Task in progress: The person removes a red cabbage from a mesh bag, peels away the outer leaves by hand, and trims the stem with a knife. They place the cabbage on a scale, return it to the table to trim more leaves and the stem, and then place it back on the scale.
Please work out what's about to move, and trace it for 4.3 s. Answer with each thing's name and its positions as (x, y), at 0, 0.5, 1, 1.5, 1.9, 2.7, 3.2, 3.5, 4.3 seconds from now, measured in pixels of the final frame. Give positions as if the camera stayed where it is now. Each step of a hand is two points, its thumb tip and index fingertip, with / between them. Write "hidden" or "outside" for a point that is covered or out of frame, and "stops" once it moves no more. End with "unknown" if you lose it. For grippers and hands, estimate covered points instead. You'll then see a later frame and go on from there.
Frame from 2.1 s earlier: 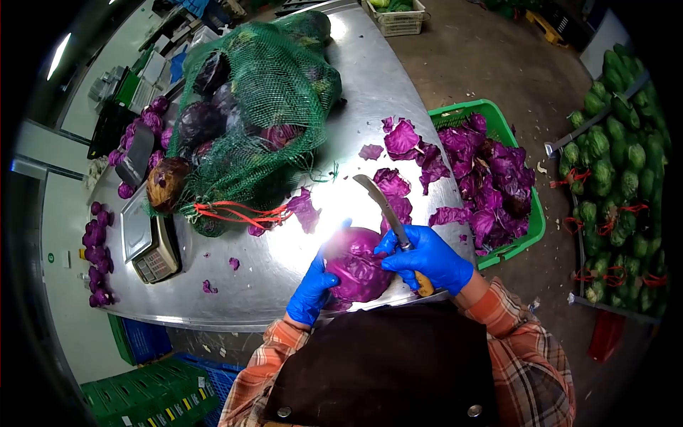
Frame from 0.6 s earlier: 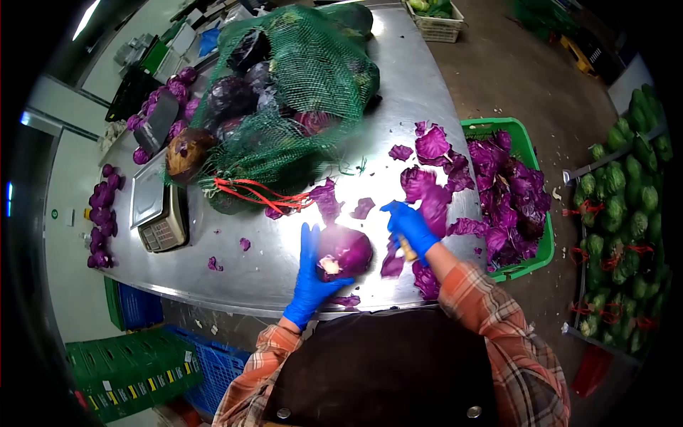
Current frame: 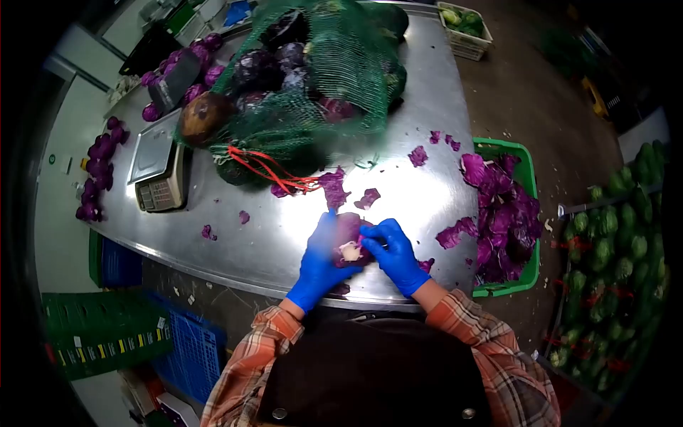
peeled red cabbage: (348, 240) (266, 234) (136, 161) (125, 160) (125, 160) (125, 160) (133, 181) (157, 211) (207, 230)
curved knife with wooden handle: (376, 230) (348, 229) (238, 237) (242, 247) (246, 241) (247, 242) (232, 247) (253, 236) (244, 224)
left hand: (364, 265)/(335, 210) (267, 246)/(273, 215) (148, 163)/(139, 158) (152, 196)/(139, 190) (178, 221)/(166, 208) (150, 142)/(123, 131) (131, 183)/(137, 163) (161, 206)/(179, 200) (218, 241)/(208, 211)
right hand: (364, 244)/(364, 232) (326, 231)/(326, 231) (230, 244)/(232, 248) (234, 255)/(239, 257) (238, 246)/(242, 248) (239, 250)/(248, 250) (224, 253)/(233, 250) (246, 241)/(249, 246) (236, 229)/(240, 213)

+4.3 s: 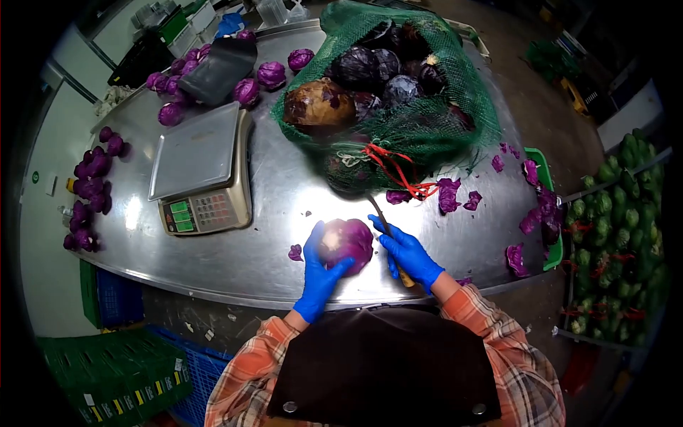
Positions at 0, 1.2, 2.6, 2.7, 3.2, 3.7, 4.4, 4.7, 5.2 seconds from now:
peeled red cabbage: (345, 247) (365, 248) (370, 252) (371, 251) (367, 252) (371, 252) (367, 258) (376, 265) (386, 268)
curved knife with wooden handle: (388, 233) (408, 233) (406, 271) (411, 268) (406, 276) (410, 276) (414, 269) (408, 252) (415, 240)
left hand: (353, 259)/(318, 225) (379, 269)/(336, 226) (388, 280)/(338, 235) (389, 278)/(337, 235) (382, 276)/(339, 238) (386, 277)/(340, 230) (375, 276)/(337, 233) (379, 288)/(356, 231) (388, 293)/(366, 229)
right hand: (382, 240)/(373, 223) (405, 235)/(413, 213) (411, 283)/(410, 280) (414, 277)/(414, 274) (404, 282)/(407, 285) (408, 285)/(410, 287) (412, 276)/(410, 285) (392, 259)/(393, 247) (412, 239)/(410, 238)

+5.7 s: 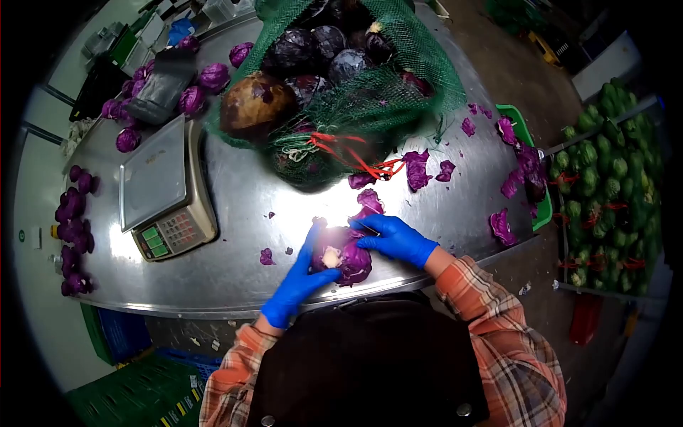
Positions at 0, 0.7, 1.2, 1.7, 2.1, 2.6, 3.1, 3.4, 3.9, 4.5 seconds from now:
peeled red cabbage: (343, 256) (340, 264) (336, 240) (349, 244) (348, 243) (349, 239) (354, 236) (358, 232) (364, 237) (365, 237)
curved knife with wooden handle: (374, 231) (374, 231) (375, 232) (382, 232) (388, 233) (396, 233) (383, 235) (391, 231) (401, 258) (419, 247)
left hand: (338, 271)/(320, 224) (339, 284)/(333, 234) (338, 256)/(305, 219) (371, 269)/(329, 210) (361, 273)/(335, 209) (364, 264)/(325, 211) (373, 259)/(324, 215) (375, 257)/(328, 214) (382, 260)/(343, 214) (383, 255)/(348, 216)
right hand: (359, 243)/(351, 219) (366, 261)/(358, 233) (363, 245)/(363, 219) (361, 256)/(359, 216) (365, 255)/(360, 232) (386, 238)/(382, 225) (365, 246)/(370, 217) (377, 234)/(378, 217) (405, 272)/(404, 264) (425, 252)/(421, 249)

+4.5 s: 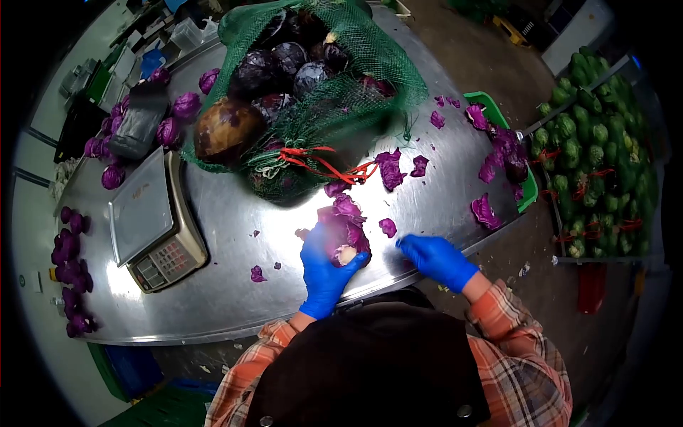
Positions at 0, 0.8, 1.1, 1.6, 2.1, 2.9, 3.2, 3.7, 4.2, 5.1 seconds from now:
peeled red cabbage: (345, 241) (325, 269) (331, 264) (330, 270) (329, 281) (310, 277) (302, 272) (298, 269) (299, 264) (308, 272)
curved knife with wooden handle: (400, 243) hidden hidden hidden (353, 262) (373, 230) (319, 257) (329, 248) (339, 240) (334, 254)
large purple cabbage leaf: hidden (346, 239) (364, 215) (408, 174) (430, 174) stops
left hand: (365, 257)/(325, 224) (326, 271)/(303, 241) (338, 283)/(322, 240) (307, 275)/(318, 259) (331, 285)/(308, 258) (301, 286)/(289, 259) (317, 288)/(276, 247) (299, 288)/(272, 250) (307, 279)/(269, 245) (314, 290)/(282, 246)
right hand: (406, 247)/(403, 245) (339, 243)/(338, 230) (377, 205)/(375, 203) (377, 221)/(392, 178) (346, 276)/(338, 258) (361, 242)/(352, 220) (322, 279)/(312, 246) (337, 266)/(335, 228) (324, 259)/(328, 254) (326, 269)/(332, 257)

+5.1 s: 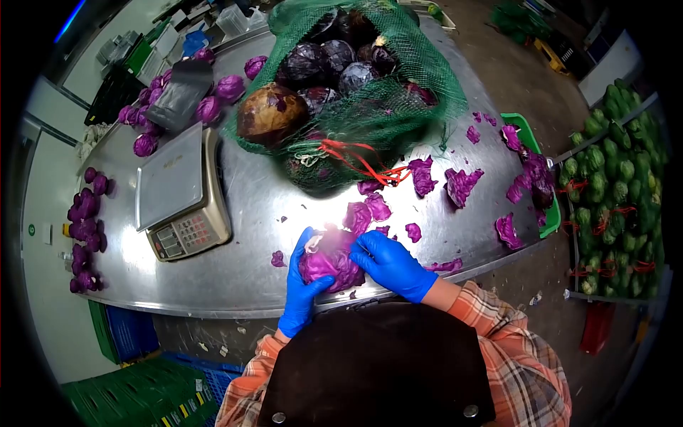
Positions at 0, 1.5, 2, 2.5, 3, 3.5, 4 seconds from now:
peeled red cabbage: (332, 262) (164, 190) (155, 197) (131, 281) hidden hidden hidden
curved knife with wooden handle: (361, 248) (343, 253) (340, 259) (326, 268) (398, 224) (514, 167) (521, 204)
green mesh bag of cabbages: (347, 96) (347, 96) (347, 96) (347, 96) (347, 96) (347, 96) (347, 80)
small purple cabbage leaf: (378, 207) (378, 207) (378, 207) (378, 207) (413, 190) hidden hidden
rounded purple cabbage leaf: (357, 218) (357, 218) (357, 218) (357, 218) (398, 196) hidden hidden
left hand: (336, 279)/(310, 233) (121, 244)/(117, 239) (158, 194)/(133, 194) (121, 303)/(121, 286) (200, 137)/(217, 113) (370, 112)/(373, 101) (304, 89)/(301, 81)
right hand: (350, 261)/(358, 250) (338, 262)/(333, 261) (336, 269)/(336, 272) (318, 274)/(323, 281) (392, 218)/(390, 224) (508, 170)/(506, 172) (516, 194)/(509, 177)

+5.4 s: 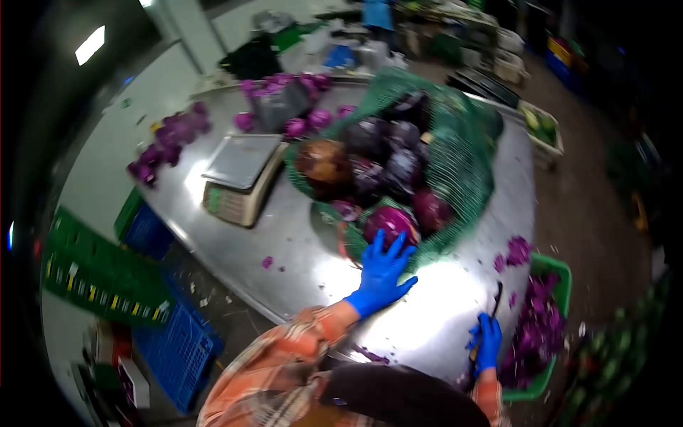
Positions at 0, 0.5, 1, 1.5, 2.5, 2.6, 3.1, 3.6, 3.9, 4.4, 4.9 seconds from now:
curved knife with wooden handle: (490, 319) (491, 320) (493, 318) (492, 319) (475, 310) (467, 330) (445, 330) (444, 315) (452, 317) (443, 308) (477, 324)
dark red cabbage: hidden hidden hidden (396, 235) (425, 312) (428, 316) (429, 315) (428, 301) (434, 308) (420, 310) (396, 318)
cabbage stem end slice: hidden hidden hidden hidden hidden hidden hidden hidden hidden (447, 286) (497, 275)
left hand: (414, 276)/(414, 245) (393, 189)/(381, 189) (402, 201)/(407, 208) (372, 181)/(383, 192) (419, 329)/(410, 276) (427, 332)/(416, 275) (428, 333)/(417, 276) (428, 309)/(414, 267) (437, 321)/(420, 273) (412, 320)/(406, 273) (388, 311)/(383, 292)
right hand: (484, 318)/(479, 320) (484, 320)/(479, 320) (491, 319)/(483, 327) (484, 319)/(480, 316) (462, 320)/(463, 316) (460, 339)/(464, 333) (445, 345)/(449, 337) (446, 329)/(447, 323) (452, 330)/(454, 325) (444, 323)/(444, 313) (471, 325)/(476, 314)

